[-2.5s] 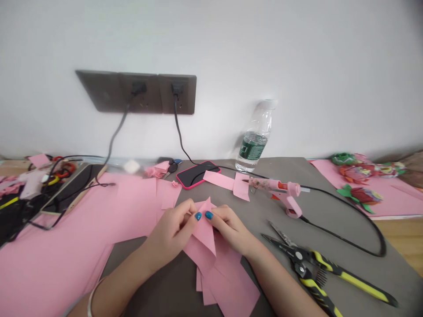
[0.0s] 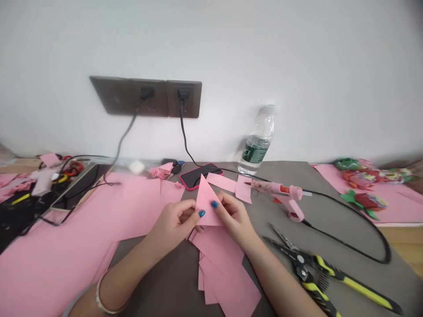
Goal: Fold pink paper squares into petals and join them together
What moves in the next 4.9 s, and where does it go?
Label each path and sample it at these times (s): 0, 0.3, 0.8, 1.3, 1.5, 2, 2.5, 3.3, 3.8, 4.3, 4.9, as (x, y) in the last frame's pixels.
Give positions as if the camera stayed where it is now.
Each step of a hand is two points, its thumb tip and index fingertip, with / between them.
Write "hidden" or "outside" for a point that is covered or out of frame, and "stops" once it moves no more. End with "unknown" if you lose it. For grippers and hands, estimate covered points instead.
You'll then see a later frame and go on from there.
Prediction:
pink paper square folded into a triangle: (208, 205) (207, 205) (205, 207) (203, 207) (202, 205) (205, 219) (202, 223) (209, 226) (203, 224) (185, 199) (183, 196)
left hand: (202, 210)/(198, 222) (202, 209)/(197, 226) (200, 209)/(192, 227) (197, 205)/(192, 216) (198, 204)/(187, 214) (190, 209)/(200, 214) (199, 213)/(196, 221) (200, 217)/(189, 228) (192, 215)/(185, 227) (175, 193)/(163, 207) (212, 257)/(212, 214)
right hand: (213, 200)/(218, 213) (212, 201)/(217, 214) (210, 203)/(215, 215) (211, 203)/(210, 206) (213, 202)/(212, 204) (220, 200)/(216, 208) (210, 204)/(208, 208) (212, 202)/(216, 215) (205, 207)/(208, 212) (221, 189)/(223, 195) (228, 185)/(225, 192)

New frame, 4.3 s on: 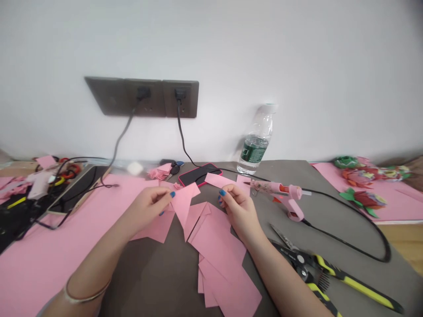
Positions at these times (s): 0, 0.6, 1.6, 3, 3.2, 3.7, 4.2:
pink paper square: (213, 234) (213, 234) (212, 227) (204, 208) (206, 206) (199, 217) (204, 206)
left hand: (173, 194)/(161, 209) (211, 259)/(211, 215) (211, 268)/(221, 236) (194, 204)/(192, 218) (197, 209)/(187, 223) (196, 203)/(197, 220) (185, 194)/(183, 200)
right hand: (220, 189)/(221, 196) (227, 185)/(224, 192) (226, 185)/(221, 189) (211, 200)/(207, 200) (213, 197)/(214, 203) (217, 211)/(194, 206) (209, 204)/(206, 198)

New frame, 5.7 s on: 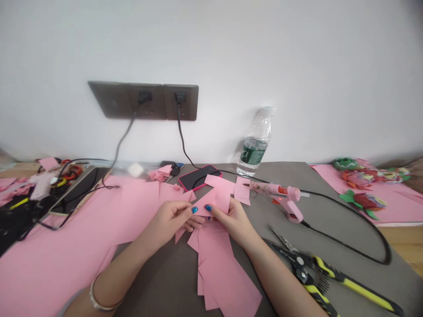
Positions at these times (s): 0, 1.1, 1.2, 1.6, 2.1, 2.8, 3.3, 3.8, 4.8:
pink paper square: (215, 200) (212, 202) (211, 202) (210, 204) (204, 205) (202, 212) (208, 216) stops
left hand: (201, 206)/(199, 219) (199, 212)/(201, 223) (201, 211)/(201, 223) (205, 210)/(206, 220) (191, 199)/(188, 206) (200, 210)/(200, 212) (203, 214)/(213, 213) (206, 218)/(216, 209) (207, 218)/(216, 209)
right hand: (206, 204)/(207, 211) (204, 207)/(208, 214) (205, 204)/(209, 212) (207, 202)/(211, 211) (214, 200)/(210, 185) (205, 205)/(208, 208) (207, 207)/(200, 204) (209, 206)/(200, 201) (209, 207)/(200, 208)

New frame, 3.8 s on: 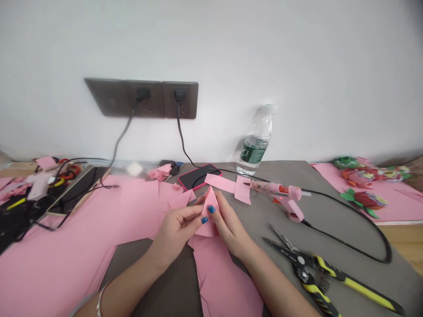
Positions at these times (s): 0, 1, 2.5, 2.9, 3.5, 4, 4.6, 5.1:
left hand: (207, 218)/(216, 209) (207, 218)/(216, 209) (210, 219)/(218, 208) (210, 222)/(219, 206) (204, 217)/(205, 212) (207, 218)/(209, 219) (199, 220)/(193, 240) (194, 211)/(202, 206)
right hand: (209, 205)/(200, 201) (210, 207)/(200, 207) (210, 207)/(201, 208) (211, 208)/(199, 206) (209, 208)/(206, 209) (210, 206)/(211, 211) (218, 199)/(208, 202) (218, 200)/(213, 197)

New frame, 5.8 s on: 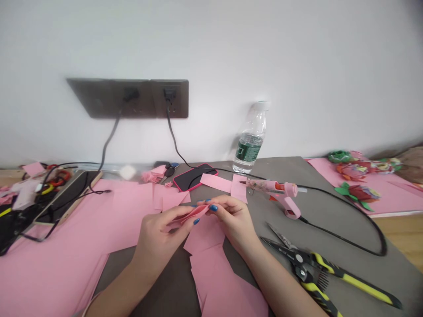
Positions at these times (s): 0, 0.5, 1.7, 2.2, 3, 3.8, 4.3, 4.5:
pink paper square: (195, 213) (198, 212) (200, 213) (200, 215) (199, 228) (208, 229) (207, 217) (207, 216)
left hand: (193, 217)/(200, 210) (190, 215)/(196, 215) (185, 217)/(194, 215) (191, 217)/(193, 217) (205, 240)/(206, 216) (191, 214)/(191, 213) (186, 207)/(186, 207) (185, 207)/(186, 205)
right hand: (209, 204)/(208, 205) (209, 205)/(207, 206) (209, 213)/(211, 209) (212, 212)/(212, 213) (210, 200)/(211, 206) (201, 216)/(204, 222) (206, 206)/(210, 211) (207, 205)/(209, 208)

